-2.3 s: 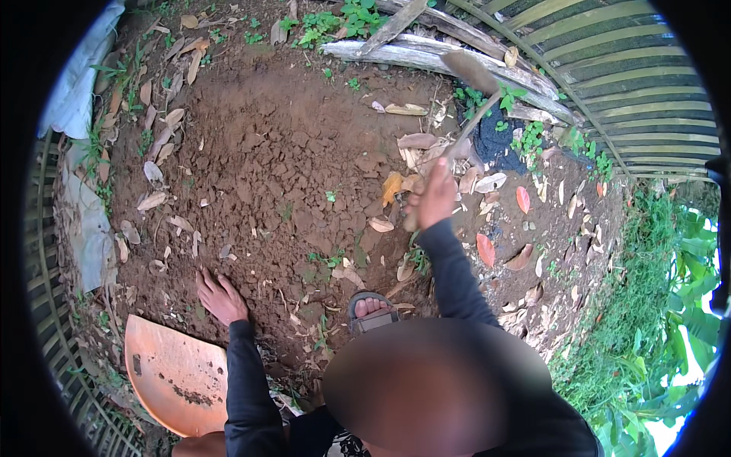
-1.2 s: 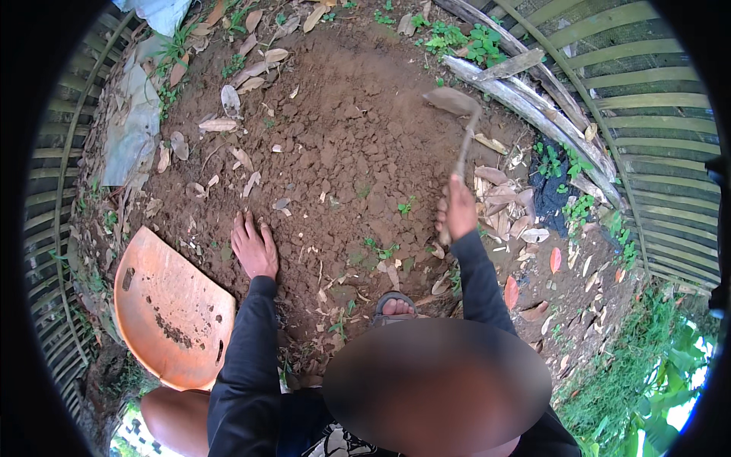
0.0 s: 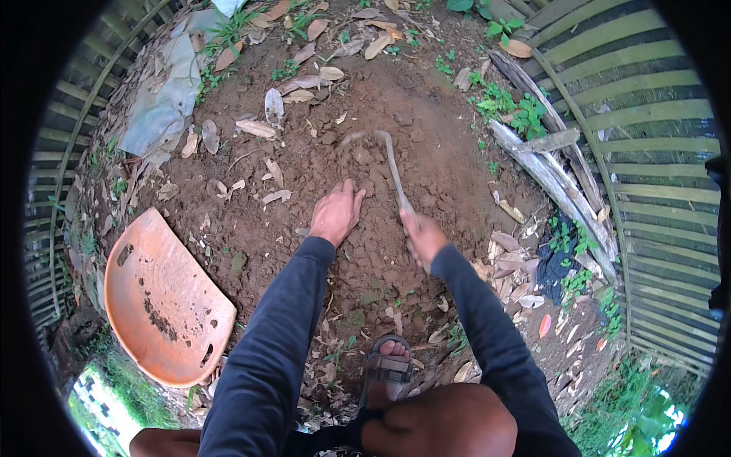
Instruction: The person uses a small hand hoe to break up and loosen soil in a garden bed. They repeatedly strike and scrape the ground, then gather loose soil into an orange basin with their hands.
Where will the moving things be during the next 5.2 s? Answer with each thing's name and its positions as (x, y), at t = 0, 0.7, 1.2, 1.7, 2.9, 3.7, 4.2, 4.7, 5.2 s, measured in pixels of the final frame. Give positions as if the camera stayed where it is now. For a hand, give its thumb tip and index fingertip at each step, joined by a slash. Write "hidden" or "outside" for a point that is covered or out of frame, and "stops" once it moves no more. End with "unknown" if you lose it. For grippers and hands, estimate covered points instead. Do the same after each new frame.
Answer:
small hand hoe: (395, 175) (359, 86) (385, 217) (334, 111) (348, 178) (339, 133) (339, 127) (391, 223) (256, 90)
left hand: (364, 192)/(350, 187) (286, 205)/(264, 183) (273, 212)/(256, 192) (308, 250)/(295, 228) (269, 306)/(244, 301) (309, 267)/(284, 239) (300, 284)/(297, 273) (236, 324)/(209, 307) (283, 296)/(237, 284)
right hand: (402, 210)/(404, 230) (368, 112)/(378, 124) (413, 262)/(424, 258) (339, 148)/(351, 161) (386, 211)/(404, 208) (371, 181)/(384, 198) (366, 179)/(381, 193) (439, 266)/(446, 256) (275, 115)/(294, 125)

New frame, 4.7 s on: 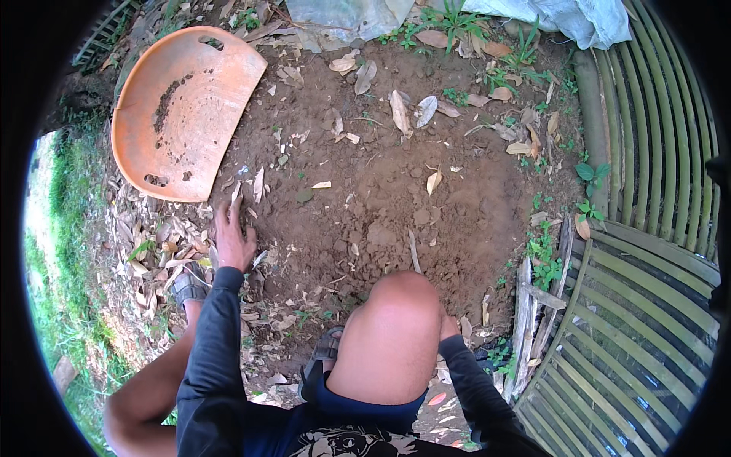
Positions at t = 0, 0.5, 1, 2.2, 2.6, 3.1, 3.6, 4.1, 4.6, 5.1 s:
small hand hoe: (415, 257) (430, 89) (416, 154) (439, 140) (417, 220) (417, 237) (395, 242) (389, 255) (400, 253) (458, 244)
left hand: (245, 229)/(236, 197) (302, 240)/(275, 200) (301, 242)/(278, 199) (298, 241)/(275, 198) (296, 241)/(274, 198) (295, 239)/(273, 196) (277, 234)/(279, 197) (257, 234)/(273, 200) (263, 234)/(264, 202) (265, 108)/(280, 93)
right hand: (422, 311)/(428, 307) (426, 122)/(423, 136) (409, 193)/(417, 202) (442, 176)/(438, 186) (422, 264)/(428, 268) (432, 281)/(436, 281) (424, 290)/(433, 284) (426, 297)/(436, 283) (404, 310)/(414, 302) (426, 286)/(433, 279)

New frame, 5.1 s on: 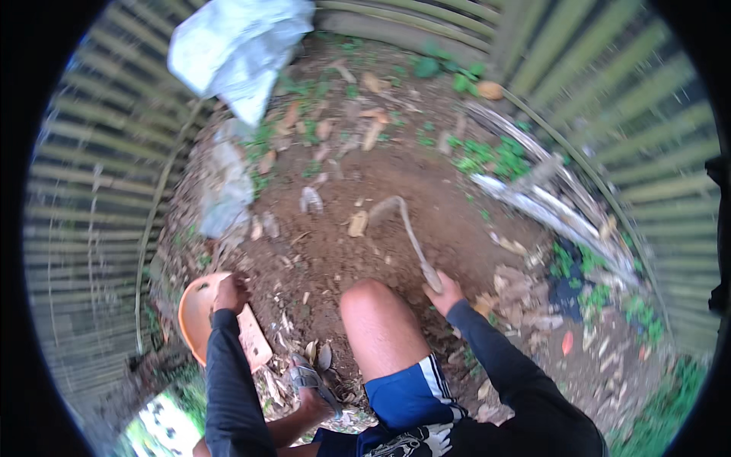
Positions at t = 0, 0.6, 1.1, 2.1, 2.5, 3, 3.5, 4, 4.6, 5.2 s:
small hand hoe: (413, 238) (438, 250) (507, 267) (474, 374) (476, 400) (522, 422) (533, 409) (476, 332) (483, 343) (537, 367)
bunch of brown dry leaves: (511, 295) (511, 295) (511, 295) (520, 305) (488, 378) (475, 403) (472, 397) (470, 404) stops
left hand: (245, 293)/(244, 281) (296, 235)/(307, 207) (314, 247)/(321, 202) (505, 298)/(522, 260) (475, 376)/(496, 371) (504, 326)/(511, 305) (446, 396)/(454, 393) (461, 357)/(468, 348) (455, 384)/(464, 375) (448, 389)/(456, 380)
right hand: (421, 288)/(428, 276) (430, 279)/(438, 288) (501, 302)/(505, 305) (445, 372)/(435, 370) (450, 400)/(439, 395) (486, 422)/(476, 418) (500, 411)/(492, 409) (447, 337)/(437, 335) (457, 354)/(445, 351) (498, 368)/(484, 359)

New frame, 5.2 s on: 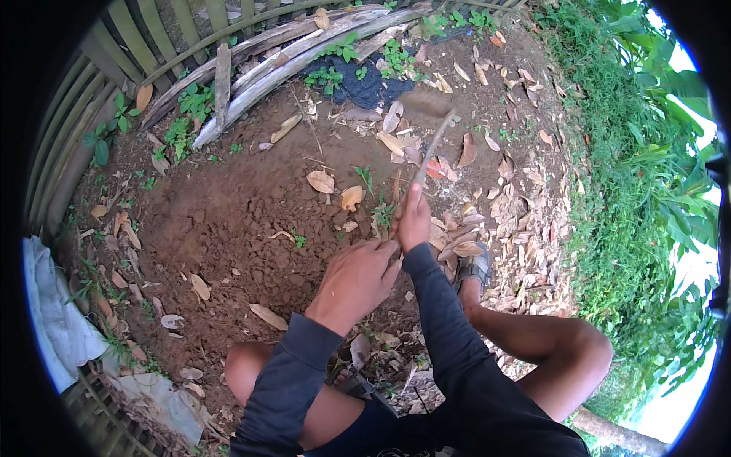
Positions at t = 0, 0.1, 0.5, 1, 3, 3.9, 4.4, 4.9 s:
small hand hoe: (434, 146) (444, 145) (427, 144) (425, 166) (367, 147) (328, 207) (312, 214) (329, 210)
left hand: (394, 265)/(388, 250) (393, 270)/(387, 255) (395, 268)/(390, 251) (402, 277)/(396, 262) (393, 266)/(390, 258) (373, 256)/(367, 246) (375, 261)/(370, 251) (383, 261)/(383, 250)
right hand: (413, 192)/(398, 205) (411, 183)/(394, 194) (400, 195)/(388, 211) (397, 197)/(384, 212) (365, 192)/(352, 206) (353, 233)/(356, 245) (350, 245)/(355, 250) (335, 271)/(342, 266)

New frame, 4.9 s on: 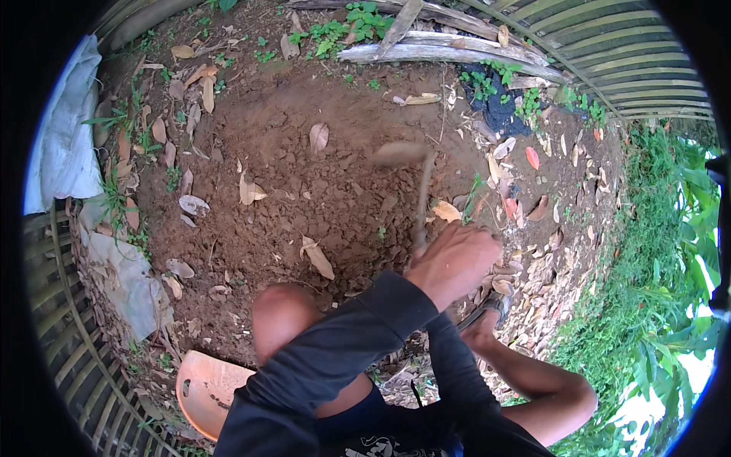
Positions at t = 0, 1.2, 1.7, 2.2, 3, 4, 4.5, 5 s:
small hand hoe: (424, 191) (406, 224) (419, 225) (394, 244) (454, 250) (407, 240) (379, 239) (434, 190)
left hand: (480, 261)/(483, 253) (476, 270)/(483, 259) (474, 276)/(480, 264) (474, 278)/(482, 267) (470, 301)/(481, 291) (470, 306)/(480, 301) (479, 294)/(489, 281) (483, 261)/(480, 260)
right hand: (401, 246)/(402, 244) (390, 279)/(401, 270) (395, 284)/(405, 278) (395, 280)/(402, 277) (395, 273)/(399, 275) (377, 277)/(377, 281) (371, 283)/(380, 289) (416, 232)/(411, 241)

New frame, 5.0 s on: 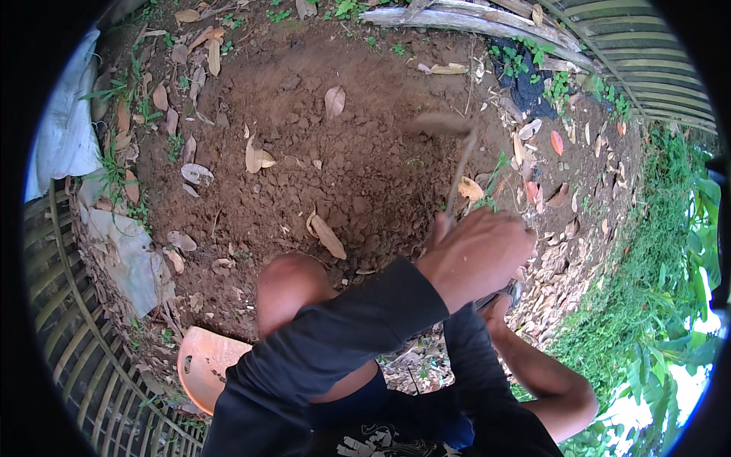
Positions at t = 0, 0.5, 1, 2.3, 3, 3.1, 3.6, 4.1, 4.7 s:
small hand hoe: (461, 167) (463, 195) (417, 219) (515, 242) (515, 242) (515, 242) (515, 242) (515, 242) (506, 240)
long tan dry leaf: (327, 236) (328, 236) (296, 185) (548, 131) hidden hidden hidden hidden hidden
left hand: (511, 250)/(507, 247) (320, 238)/(323, 217) (292, 185)/(295, 182) (566, 149)/(536, 117) (461, 151)/(447, 136) (469, 157)/(454, 141) (464, 149)/(451, 135) (455, 135)/(439, 123) (383, 285)/(422, 275)
right hand: (436, 209)/(429, 218) (443, 239)/(444, 245) (397, 244)/(394, 255) (419, 218)/(435, 214) (502, 238)/(490, 247) (501, 238)/(493, 242) (420, 187)/(417, 191) (378, 205)/(389, 169) (477, 251)/(499, 257)

